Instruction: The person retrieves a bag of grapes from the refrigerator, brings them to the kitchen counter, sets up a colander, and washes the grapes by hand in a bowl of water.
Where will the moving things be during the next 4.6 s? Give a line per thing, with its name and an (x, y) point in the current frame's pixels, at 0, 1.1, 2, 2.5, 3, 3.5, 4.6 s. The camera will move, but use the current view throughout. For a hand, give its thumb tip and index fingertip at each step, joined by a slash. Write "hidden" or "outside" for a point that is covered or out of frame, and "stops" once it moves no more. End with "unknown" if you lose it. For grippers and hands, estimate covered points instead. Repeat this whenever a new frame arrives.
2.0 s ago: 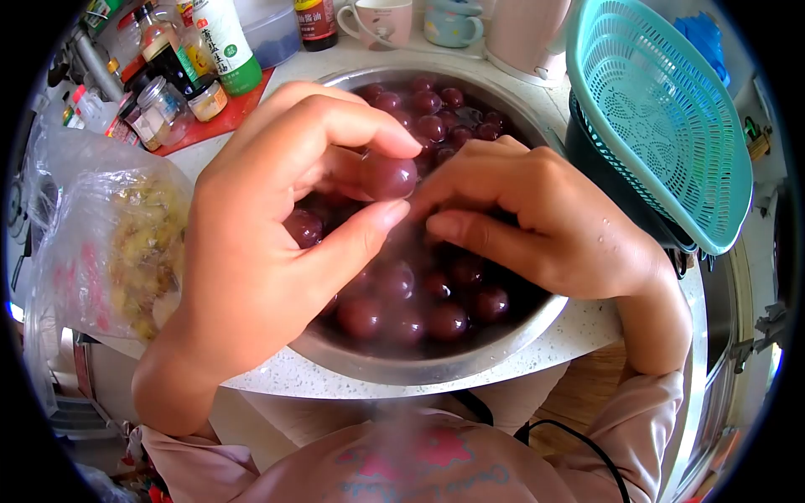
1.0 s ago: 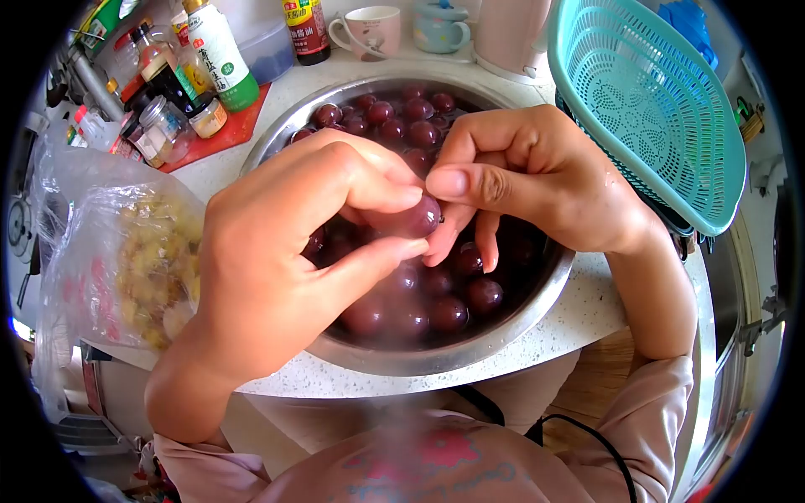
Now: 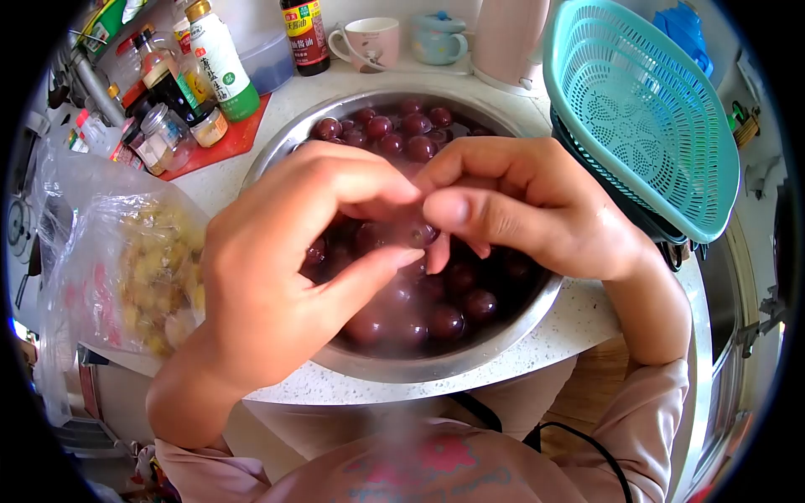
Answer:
dark red grape: (414, 226) (408, 215) (384, 171) (379, 166) (379, 163) hidden hidden
left hand: (387, 254)/(398, 200) (390, 246)/(409, 188) (367, 210)/(365, 141) (365, 205)/(366, 137) (372, 195)/(365, 128) (349, 229)/(362, 210) (391, 265)/(378, 211)
right hand: (432, 217)/(421, 218) (440, 216)/(422, 199) (476, 222)/(442, 215) (476, 185)/(400, 113) (462, 208)/(410, 127) (453, 257)/(436, 227) (495, 179)/(484, 158)

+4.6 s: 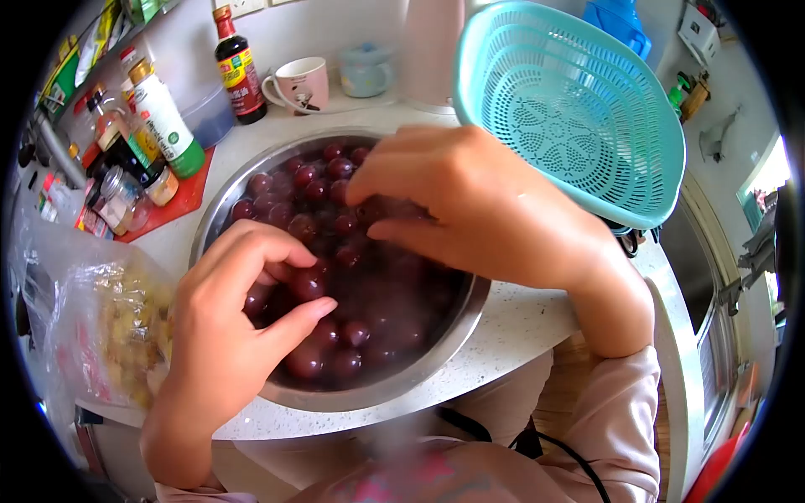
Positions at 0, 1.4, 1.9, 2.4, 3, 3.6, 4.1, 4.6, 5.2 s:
dark red grape: (308, 283) (334, 290) (333, 303) (332, 293) (329, 285) hidden hidden hidden hidden
left hand: (319, 309)/(296, 266) (325, 316)/(320, 278) (327, 314)/(321, 286) (324, 312)/(318, 278) (327, 307)/(315, 273) (286, 269)/(303, 251) (288, 273)/(299, 253) (294, 277)/(301, 257) (315, 291)/(293, 230)
right hand: (399, 218)/(385, 200) (366, 301)/(318, 257) (363, 302)/(317, 257) (356, 297)/(315, 252) (366, 297)/(324, 259) (376, 272)/(329, 255) (371, 293)/(354, 281) (354, 289)/(338, 268) (352, 302)/(318, 255)

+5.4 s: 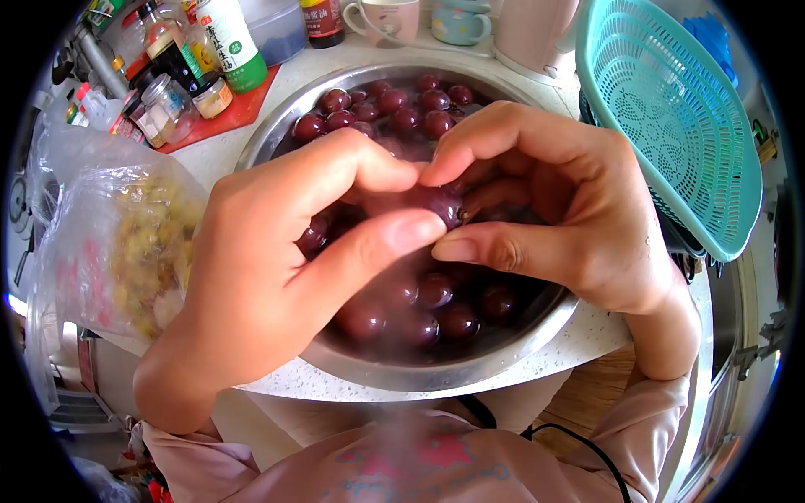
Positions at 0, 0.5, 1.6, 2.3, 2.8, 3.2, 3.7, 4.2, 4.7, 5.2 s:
dark red grape: (438, 206) (439, 207) (432, 216) (424, 206) (445, 191) hidden hidden hidden hidden hidden
left hand: (409, 231)/(392, 199) (417, 222)/(412, 192) (399, 217)/(404, 188) (407, 243)/(414, 166) (376, 236)/(398, 126) (346, 189)/(378, 135) (330, 152)/(360, 107) (360, 148)/(306, 129) (400, 89)/(401, 98) (360, 135)/(344, 152)
right hand: (458, 256)/(435, 178) (459, 255)/(432, 183) (462, 249)/(436, 182) (466, 221)/(443, 174) (471, 233)/(467, 171) (480, 219)/(472, 180) (483, 185)/(481, 161) (411, 108)/(461, 111) (421, 38)/(414, 120) (465, 48)/(498, 120)

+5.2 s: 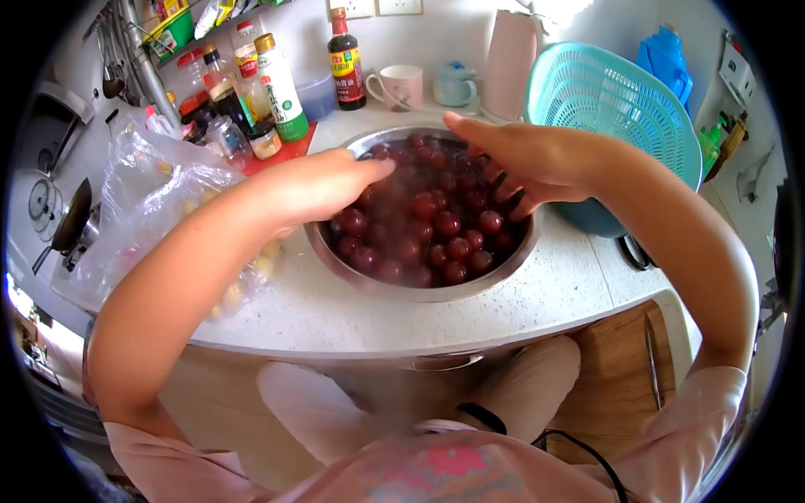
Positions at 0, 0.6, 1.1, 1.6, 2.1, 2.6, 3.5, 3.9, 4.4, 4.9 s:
left hand: (395, 165)/(380, 181) (416, 147)/(417, 155) (402, 141)/(392, 164) (417, 167)/(407, 156) (378, 173)/(370, 161) (426, 154)/(420, 169) (377, 134)/(354, 176) (418, 145)/(425, 172) (382, 78)/(397, 144) (409, 128)/(400, 167)
right hand: (442, 121)/(473, 158) (428, 107)/(429, 173) (452, 134)/(458, 165) (437, 168)/(432, 176) (483, 145)/(478, 166) (432, 155)/(433, 171) (481, 187)/(477, 189) (420, 154)/(419, 188) (466, 112)/(458, 141) (431, 138)/(431, 165)

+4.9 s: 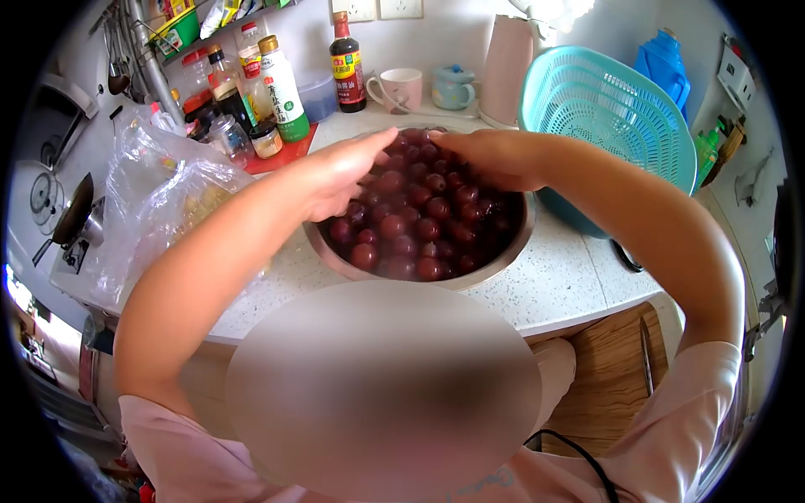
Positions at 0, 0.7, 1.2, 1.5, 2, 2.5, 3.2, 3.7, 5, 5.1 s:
left hand: (405, 128)/(397, 167) (396, 142)/(390, 167) (427, 148)/(423, 172) (428, 144)/(429, 160) (382, 141)/(381, 164) (423, 147)/(397, 167) (409, 96)/(410, 126) (408, 121)/(396, 138) (380, 145)/(380, 172) (402, 149)/(395, 172)
right hand: (426, 139)/(427, 165) (465, 125)/(453, 144) (423, 140)/(439, 165) (423, 130)/(418, 160) (465, 105)/(473, 133) (423, 153)/(437, 177) (428, 103)/(435, 157) (421, 120)/(449, 144) (438, 125)/(453, 167) (424, 134)/(438, 167)

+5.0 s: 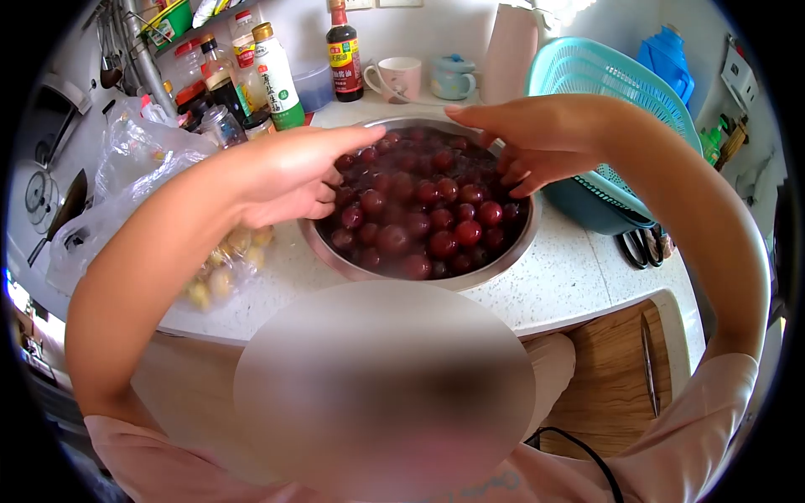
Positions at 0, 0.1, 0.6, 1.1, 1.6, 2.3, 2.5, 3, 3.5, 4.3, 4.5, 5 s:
left hand: (380, 132)/(379, 162) (403, 138)/(395, 162) (433, 114)/(424, 148) (394, 107)/(400, 145) (425, 144)/(415, 164) (424, 121)/(423, 186) (371, 102)/(375, 163) (410, 118)/(390, 137) (406, 103)/(407, 139) (329, 57)/(415, 105) (305, 74)/(411, 111) (316, 83)/(423, 118)
right hand: (443, 112)/(456, 157) (426, 122)/(440, 157) (417, 122)/(409, 162) (430, 94)/(439, 162) (414, 128)/(421, 158) (433, 85)/(441, 151) (466, 81)/(480, 140) (420, 124)/(437, 151) (426, 94)/(434, 148) (439, 99)/(414, 101) (442, 120)/(415, 114) (428, 156)/(422, 126)

